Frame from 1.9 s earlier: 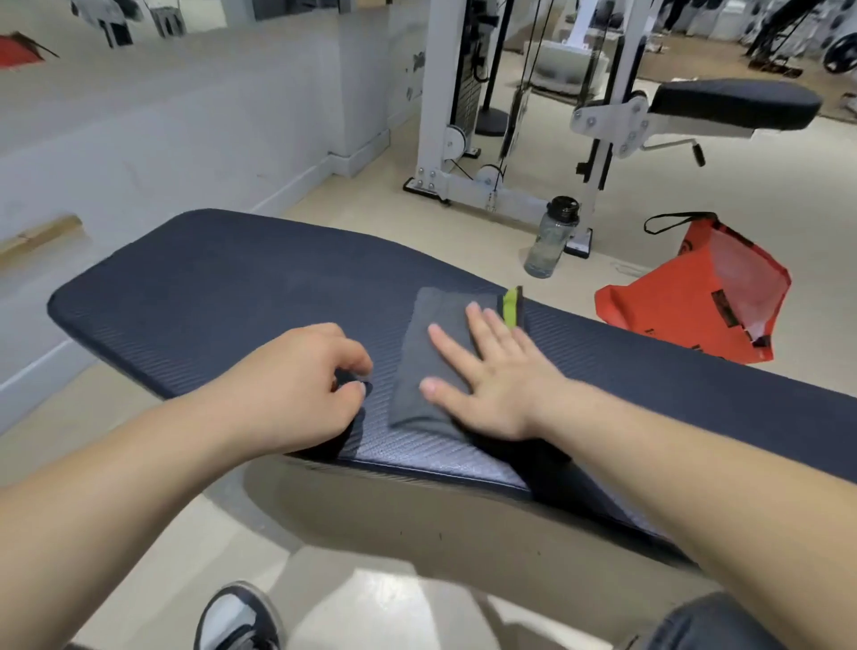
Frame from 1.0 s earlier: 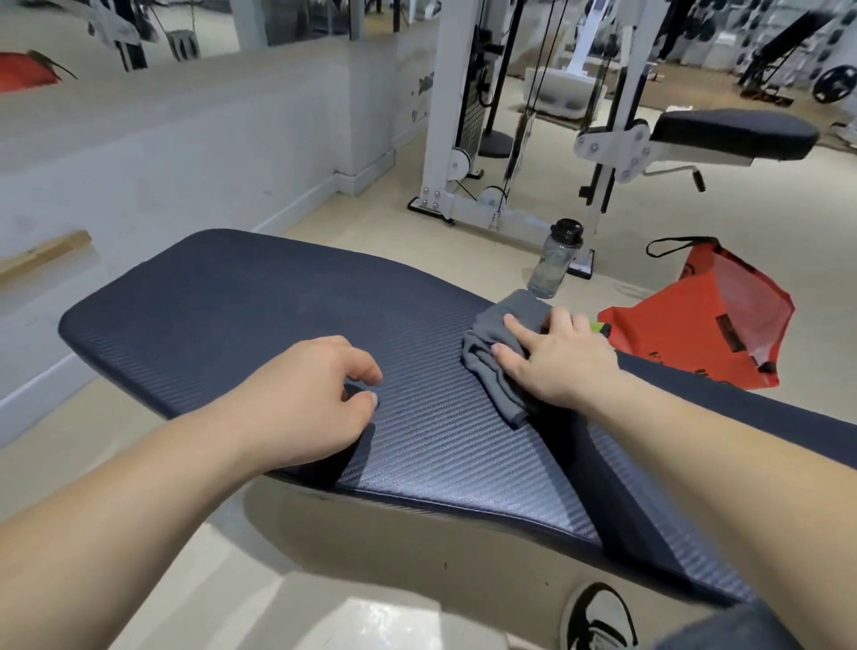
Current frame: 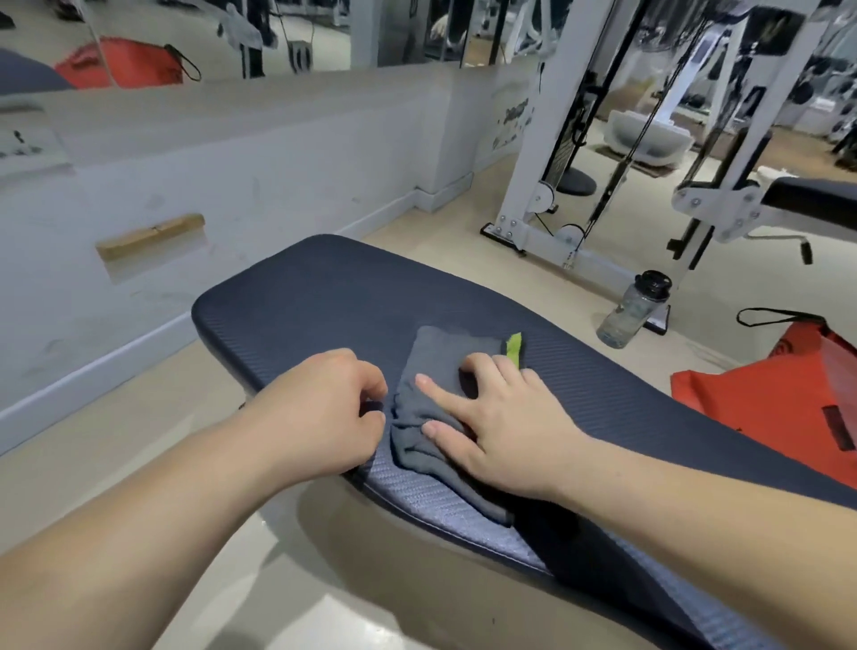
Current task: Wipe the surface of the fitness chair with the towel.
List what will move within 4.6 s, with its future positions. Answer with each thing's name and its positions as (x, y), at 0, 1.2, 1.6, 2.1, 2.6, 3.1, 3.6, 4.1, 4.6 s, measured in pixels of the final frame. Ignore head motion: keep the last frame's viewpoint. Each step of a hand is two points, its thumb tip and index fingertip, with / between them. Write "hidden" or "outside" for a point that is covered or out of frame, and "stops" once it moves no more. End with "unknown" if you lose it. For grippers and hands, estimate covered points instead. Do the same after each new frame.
gray and green towel: (455, 402) (327, 306) (325, 259) (242, 304) (319, 404) (398, 495) (392, 465) (304, 384) (259, 281)
left hand: (381, 405)/(387, 400) (209, 349)/(228, 313) (188, 337)/(203, 300) (145, 316)/(161, 289) (225, 393)/(246, 378) (393, 518)/(400, 534) (376, 473)/(353, 508) (270, 388)/(254, 414) (223, 274)/(217, 282)
right hand: (433, 423)/(428, 381) (295, 313)/(312, 284) (296, 249)/(314, 231) (204, 352)/(209, 308) (332, 484)/(291, 424) (436, 451)/(410, 415) (463, 385)/(436, 380) (389, 354)/(373, 346) (385, 267)/(403, 272)

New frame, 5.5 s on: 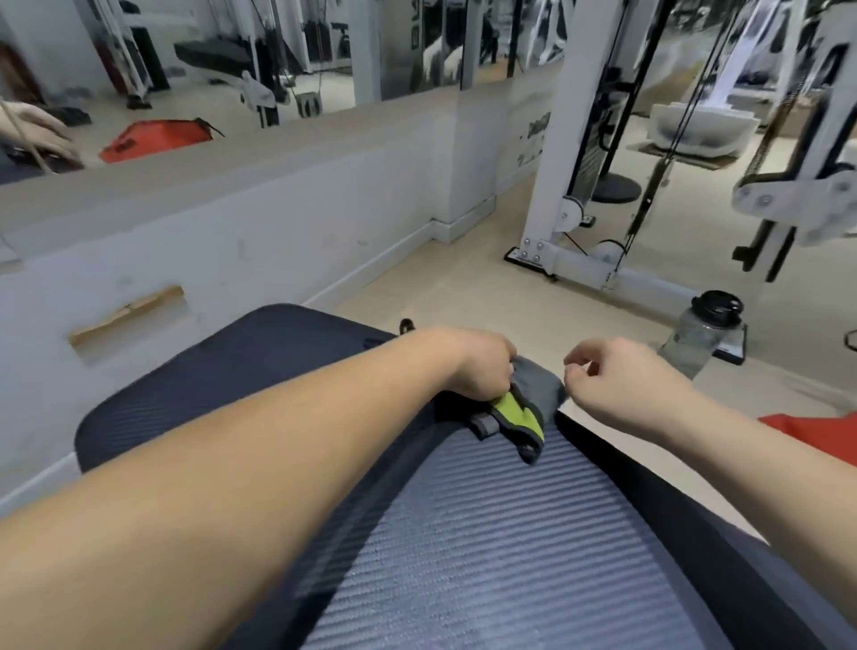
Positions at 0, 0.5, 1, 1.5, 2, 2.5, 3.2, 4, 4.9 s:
gray and green towel: (512, 397) (766, 573) outside outside hidden hidden hidden outside (43, 550)
left hand: (504, 364)/(501, 365) (777, 537)/(751, 506) outside outside unknown
right hand: (574, 368)/(563, 373) outside outside unknown

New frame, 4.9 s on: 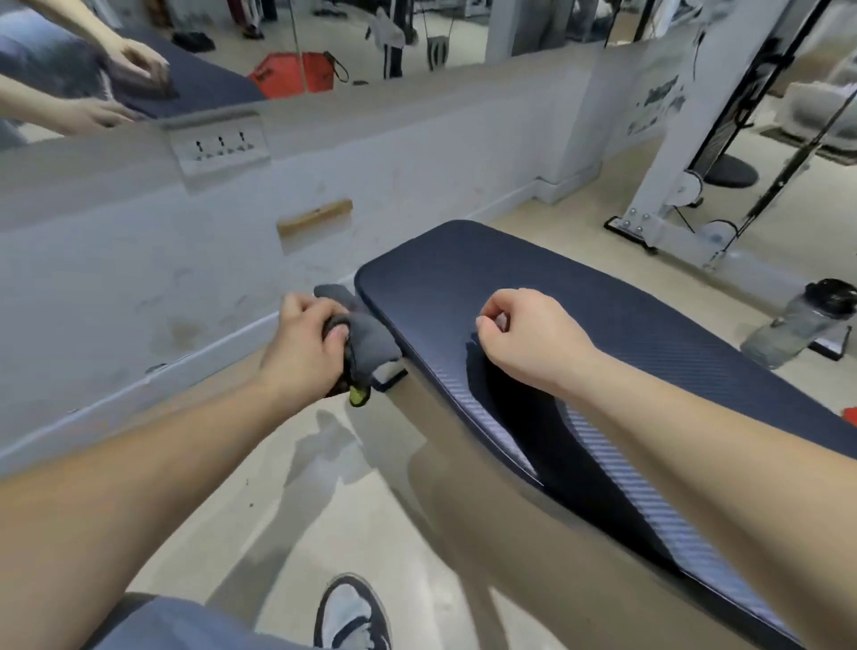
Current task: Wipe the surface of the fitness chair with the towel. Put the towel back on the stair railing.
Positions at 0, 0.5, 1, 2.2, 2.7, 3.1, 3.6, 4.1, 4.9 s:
gray and green towel: (359, 343) (381, 263) (419, 288) outside outside hidden hidden hidden hidden
left hand: (338, 322)/(346, 321) (369, 237)/(377, 234) (422, 277)/(427, 277) outside outside unknown
right hand: (483, 317)/(482, 327) (437, 298)/(434, 302) (505, 291)/(484, 272) outside outside unknown

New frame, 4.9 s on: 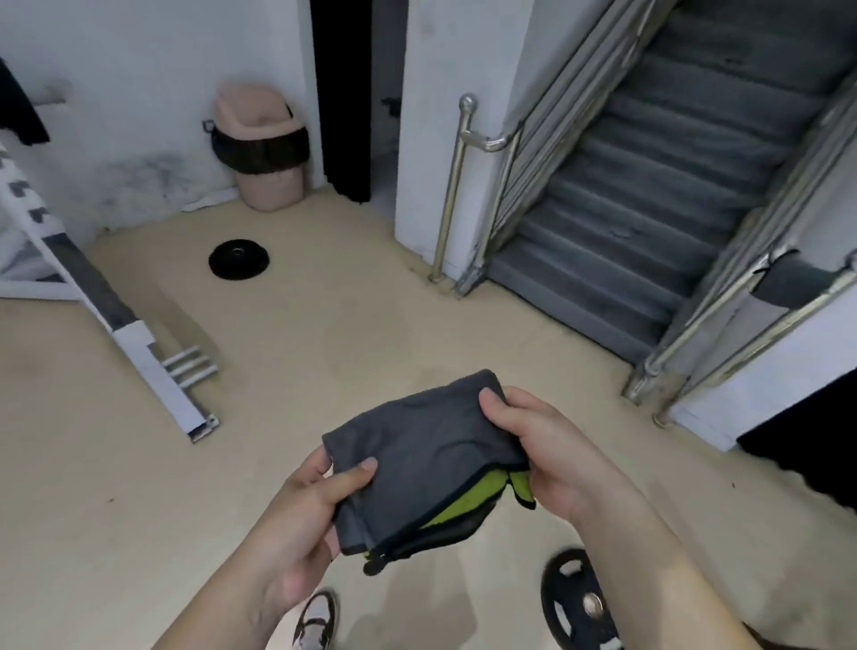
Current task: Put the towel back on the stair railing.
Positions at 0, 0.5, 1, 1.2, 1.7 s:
gray and green towel: (426, 464) (597, 288) (694, 226) (715, 221) (813, 224)
left hand: (373, 469)/(376, 440) (565, 266)/(573, 262) (683, 196)/(691, 195) (708, 192)/(712, 193) (820, 201)/(827, 201)
right hand: (481, 395)/(468, 405) (664, 269)/(652, 281) (738, 234)/(727, 240) (753, 233)/(746, 239) (840, 238)/(835, 246)

